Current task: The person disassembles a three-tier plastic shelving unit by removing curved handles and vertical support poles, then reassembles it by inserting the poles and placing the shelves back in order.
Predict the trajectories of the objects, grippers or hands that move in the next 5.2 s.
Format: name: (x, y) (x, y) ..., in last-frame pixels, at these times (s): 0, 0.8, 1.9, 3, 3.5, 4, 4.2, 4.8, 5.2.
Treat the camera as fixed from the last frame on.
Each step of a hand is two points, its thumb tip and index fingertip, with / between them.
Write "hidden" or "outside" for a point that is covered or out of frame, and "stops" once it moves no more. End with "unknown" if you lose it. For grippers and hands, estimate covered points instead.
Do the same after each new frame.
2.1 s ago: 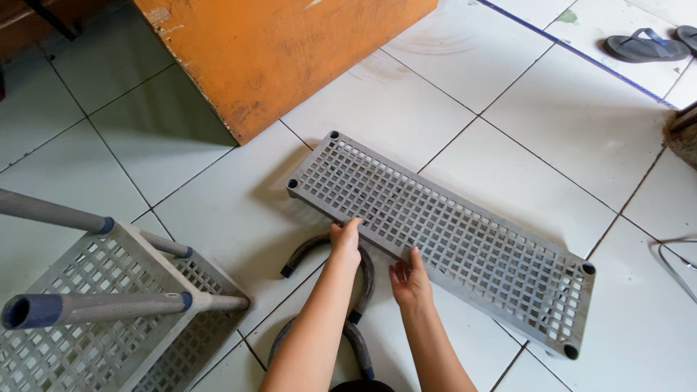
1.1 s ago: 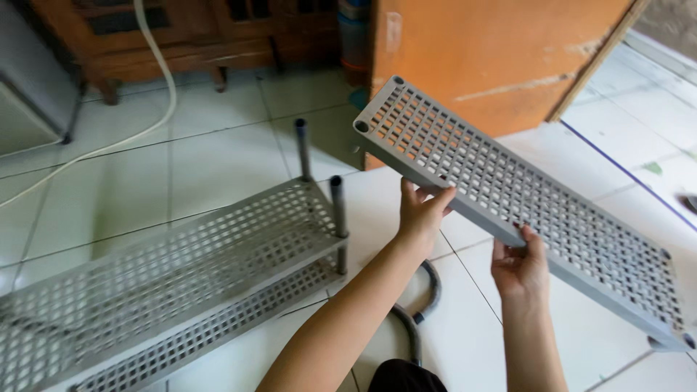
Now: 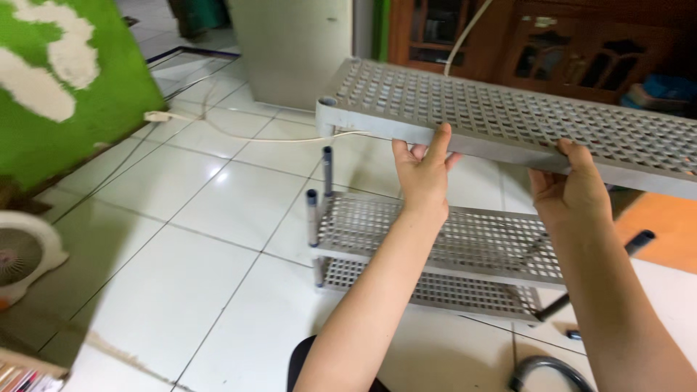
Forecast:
gray perforated plastic shelf: (523, 122) (475, 146) (471, 149) (483, 154) (485, 161) (493, 166) (481, 166) (454, 167) (448, 162)
left hand: (448, 127)/(418, 117) (416, 148)/(390, 144) (408, 159)/(388, 156) (319, 187)/(309, 175) (321, 188)/(310, 178) (328, 198)/(305, 174) (428, 223)/(423, 204) (436, 186)/(446, 187) (436, 182)/(446, 178)
right hand: (567, 138)/(565, 142) (527, 147)/(521, 152) (512, 156)/(510, 160) (501, 171)/(501, 176) (496, 177)/(496, 180) (493, 181)/(489, 187) (487, 180)/(480, 191) (480, 198)/(470, 202) outside/(690, 255)

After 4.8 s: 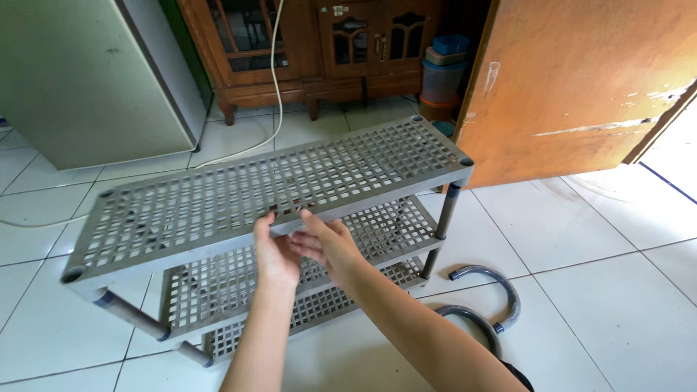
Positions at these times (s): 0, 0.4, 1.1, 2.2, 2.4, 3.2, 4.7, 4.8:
left hand: (269, 216)/(283, 211) (264, 214)/(276, 204) (266, 228)/(275, 214) stops
right hand: (311, 215)/(308, 219) (496, 190)/(486, 189) unknown

